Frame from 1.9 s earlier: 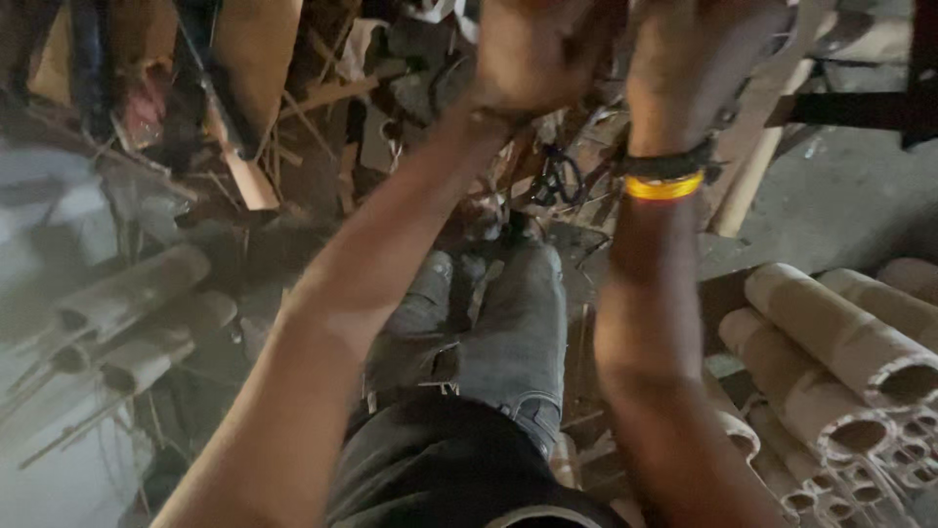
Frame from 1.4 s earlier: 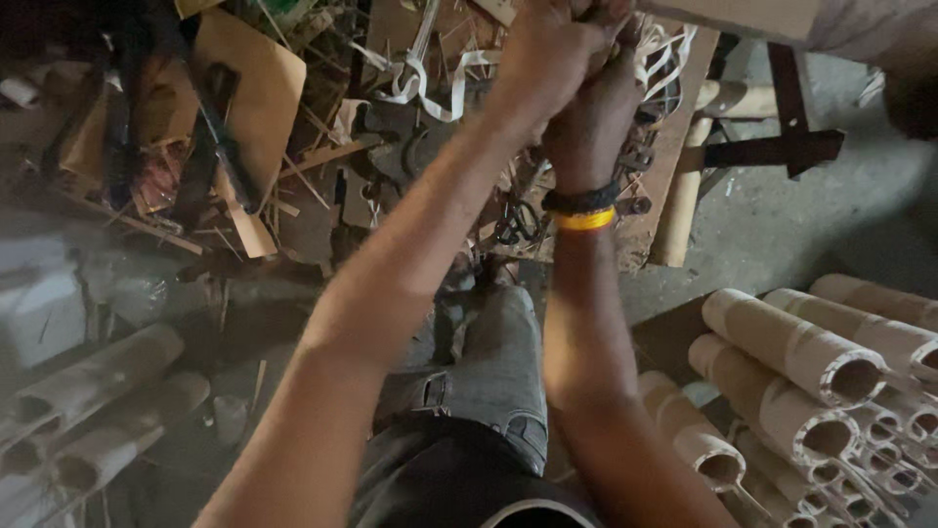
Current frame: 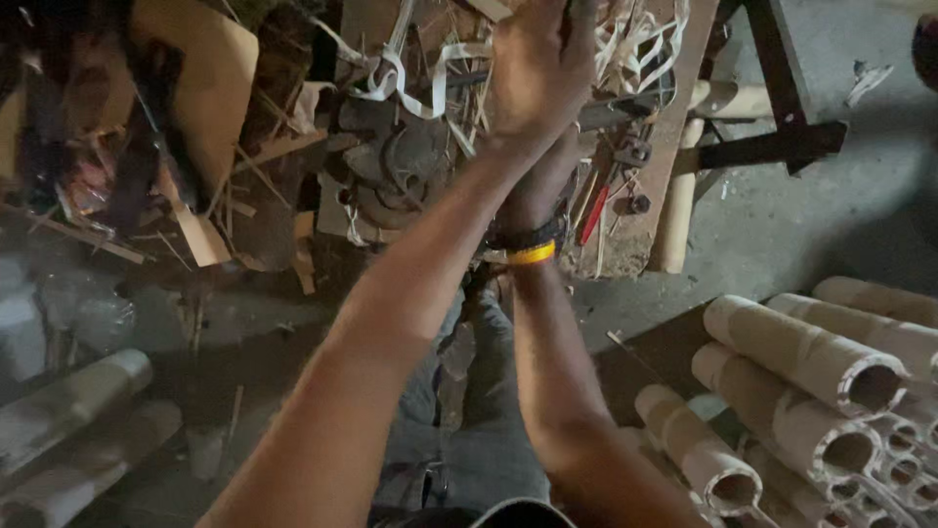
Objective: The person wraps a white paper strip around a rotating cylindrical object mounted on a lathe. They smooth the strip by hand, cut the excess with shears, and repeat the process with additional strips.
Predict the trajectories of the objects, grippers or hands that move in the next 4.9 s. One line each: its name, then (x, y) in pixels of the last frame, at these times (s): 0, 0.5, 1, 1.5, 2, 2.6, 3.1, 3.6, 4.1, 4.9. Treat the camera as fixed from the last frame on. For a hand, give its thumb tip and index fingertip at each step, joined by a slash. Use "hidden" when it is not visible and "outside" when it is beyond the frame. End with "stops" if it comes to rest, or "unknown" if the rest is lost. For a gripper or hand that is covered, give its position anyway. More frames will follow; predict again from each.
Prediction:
roll of white paper strip: hidden (547, 127) outside (583, 34) (581, 103) outside (651, 0) outside outside outside
left hand: outside outside/(573, 25) outside/(586, 5) outside outside (626, 9)/(634, 16) (646, 42)/(646, 41) (677, 21)/(676, 30) (700, 40)/(694, 57) (696, 49)/(707, 38)
right hand: (546, 96)/(534, 103) (505, 129)/(550, 94) (557, 110)/(543, 98) (533, 91)/(576, 57) (545, 149)/(568, 129) (579, 126)/(594, 112) (599, 127)/(623, 99) (616, 147)/(650, 118) (624, 167)/(654, 139) (657, 107)/(654, 101)

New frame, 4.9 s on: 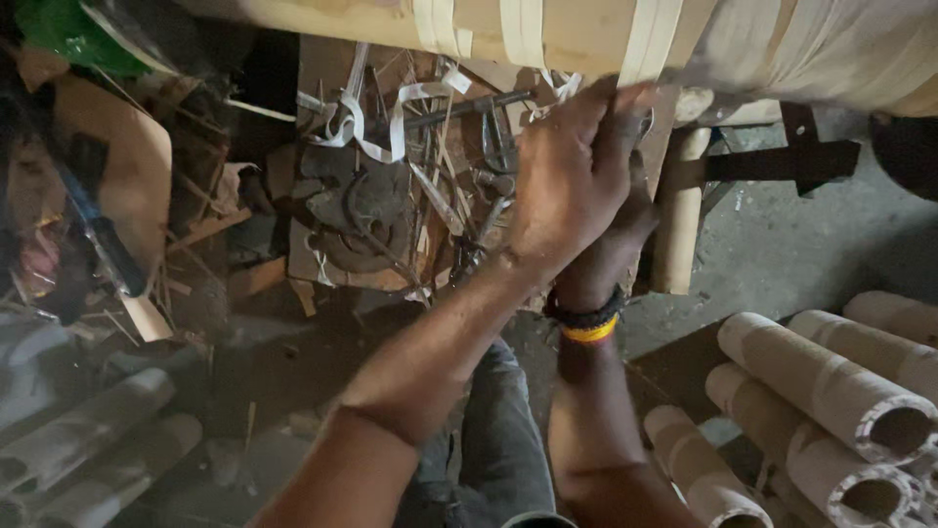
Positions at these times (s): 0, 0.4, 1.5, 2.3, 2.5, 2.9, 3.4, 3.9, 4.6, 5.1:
roll of white paper strip: (645, 51) (654, 39) (606, 95) (542, 101) (516, 111) (505, 109) (426, 124) (445, 78) (429, 101) (398, 97)
left hand: (621, 114)/(636, 98) (625, 105)/(633, 92) (576, 139)/(564, 143) (503, 144)/(510, 124) (476, 149)/(487, 117) (449, 165)/(465, 126) (408, 167)/(413, 161) (419, 118)/(440, 109) (385, 168)/(402, 164) (350, 145)/(366, 136)
right hand: (592, 169)/(593, 158) (539, 200)/(570, 194) (502, 202)/(508, 193) (452, 192)/(453, 201) (433, 205)/(445, 194) (445, 215)/(438, 185) (342, 211)/(384, 189) (398, 197)/(407, 174) (380, 217)/(390, 208) (356, 206)/(371, 197)

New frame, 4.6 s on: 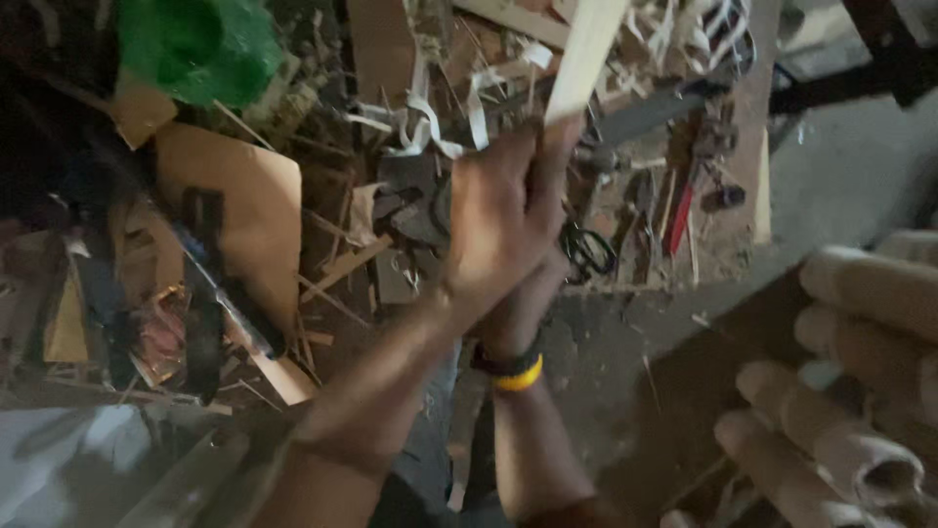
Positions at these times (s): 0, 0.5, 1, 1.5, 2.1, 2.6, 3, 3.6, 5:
roll of white paper strip: (580, 66) (554, 67) (535, 86) (522, 90) (525, 45) (591, 51) outside (663, 22) outside
left hand: (563, 150)/(569, 143) (531, 129)/(537, 116) (515, 126)/(516, 141) (499, 157)/(511, 143) (540, 123)/(556, 131) (612, 127)/(633, 135) (638, 69)/(650, 85) (663, 111)/(671, 105) (706, 36)/(703, 29)
right hand: (511, 215)/(512, 203) (489, 206)/(496, 194) (468, 195)/(477, 173) (464, 234)/(460, 223) (517, 237)/(537, 220) (589, 227)/(605, 214) (597, 203)/(616, 187) (607, 227)/(625, 214) (612, 198)/(630, 177)

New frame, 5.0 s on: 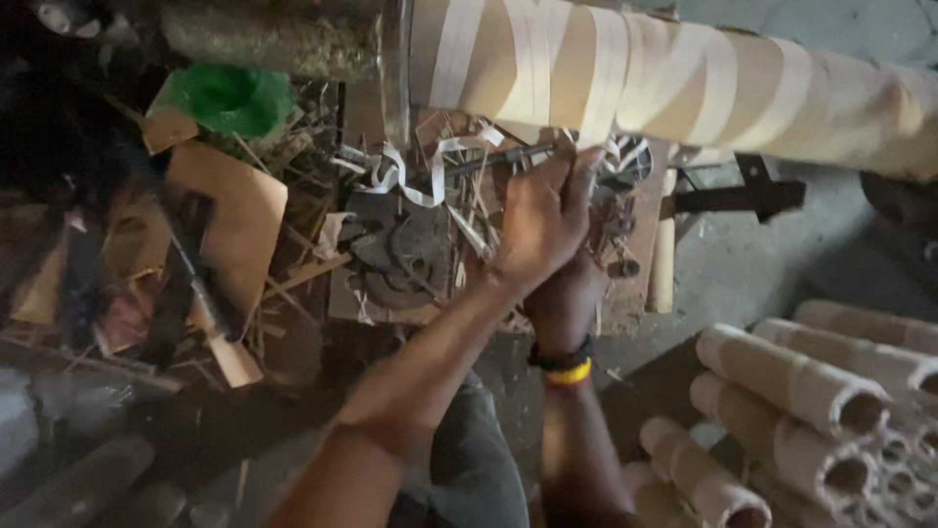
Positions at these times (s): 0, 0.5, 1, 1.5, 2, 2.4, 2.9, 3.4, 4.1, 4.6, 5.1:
roll of white paper strip: (598, 120) (608, 216) (565, 269) (581, 185) (672, 15) (681, 46) (691, 27) outside (483, 456) (535, 161) (495, 339)
left hand: (588, 162)/(590, 156) (587, 221)/(589, 207) (556, 242)/(581, 258) (540, 188)/(563, 182) (615, 48)/(628, 63) (635, 76)/(636, 87) (648, 97)/(605, 63) (605, 71)/(570, 89) (497, 491)/(490, 428) (437, 169)/(481, 99) (464, 321)/(484, 295)
right hand: (528, 257)/(543, 244) (590, 231)/(589, 259) (563, 208)/(564, 194) (637, 164)/(627, 192) outside outside outside outside (629, 177)/(643, 157) (549, 122)/(546, 122) (585, 227)/(596, 211)

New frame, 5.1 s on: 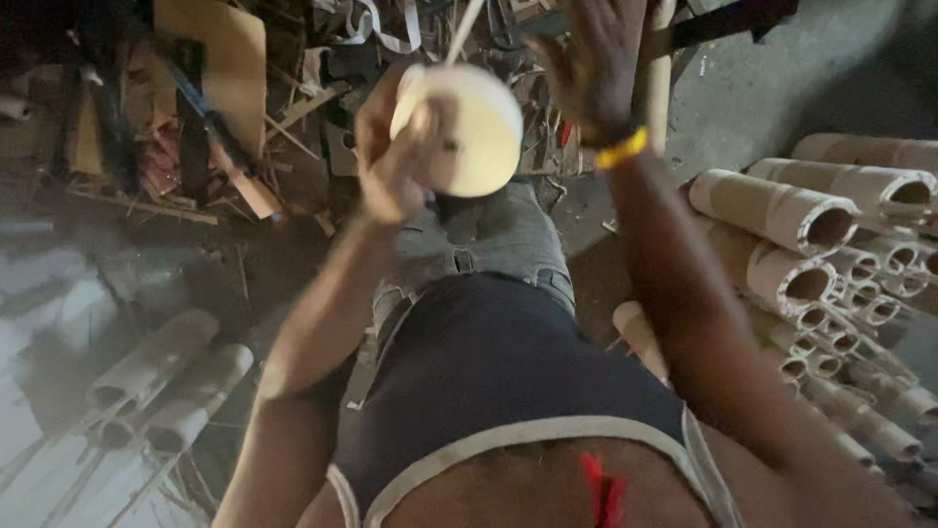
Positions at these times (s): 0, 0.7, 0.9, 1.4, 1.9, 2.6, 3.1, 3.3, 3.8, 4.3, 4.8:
roll of white paper strip: (457, 129) (348, 210) (369, 178) (449, 97) (441, 128) (456, 157) (460, 201) (426, 210) (327, 213) (390, 226) (459, 239)
black-handled metal shears: hidden (472, 115) (479, 124) (583, 130) outside (543, 122) (551, 91) stops
left hand: (426, 110)/(446, 92) (305, 262)/(255, 201) (337, 240)/(302, 170) (453, 96)/(420, 33) (437, 125)/(399, 83) (464, 149)/(434, 137) (460, 208)/(444, 158) (426, 226)/(416, 193) (323, 237)/(318, 207) (416, 230)/(423, 222) (447, 267)/(436, 230)
right hand: (540, 25)/(549, 5) (452, 146)/(491, 111) (468, 149)/(473, 131) (694, 172)/(593, 173) (585, 28)/(542, 35) (511, 145)/(517, 140) (449, 185)/(419, 167) (456, 195)/(445, 184) (459, 160)/(459, 160) (436, 200)/(402, 177) (479, 221)/(461, 204)

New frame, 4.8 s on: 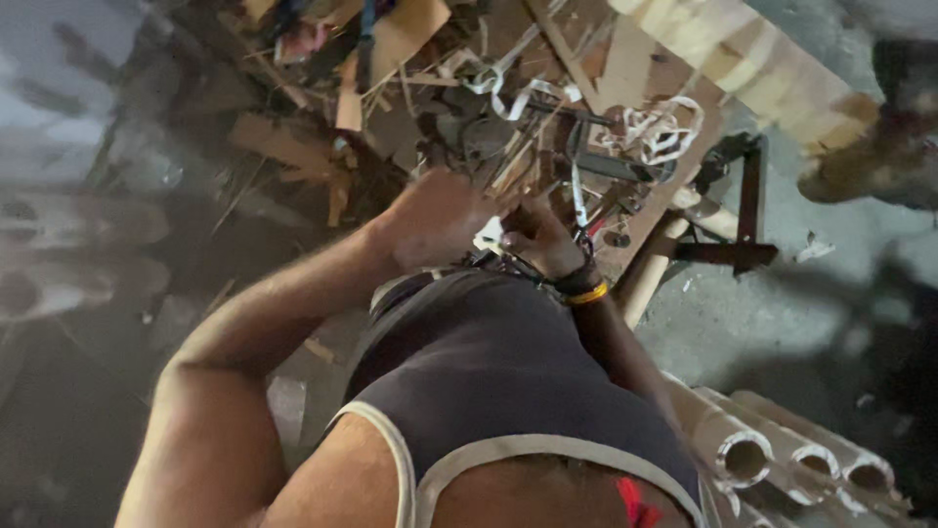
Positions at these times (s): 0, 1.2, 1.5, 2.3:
roll of white paper strip: (488, 235) (464, 52) outside outside
left hand: (475, 237)/(484, 208) (481, 56)/(509, 4) outside outside
right hand: (505, 239)/(500, 219) (718, 208)/(720, 209) (760, 164)/(762, 163) (847, 100)/(894, 100)

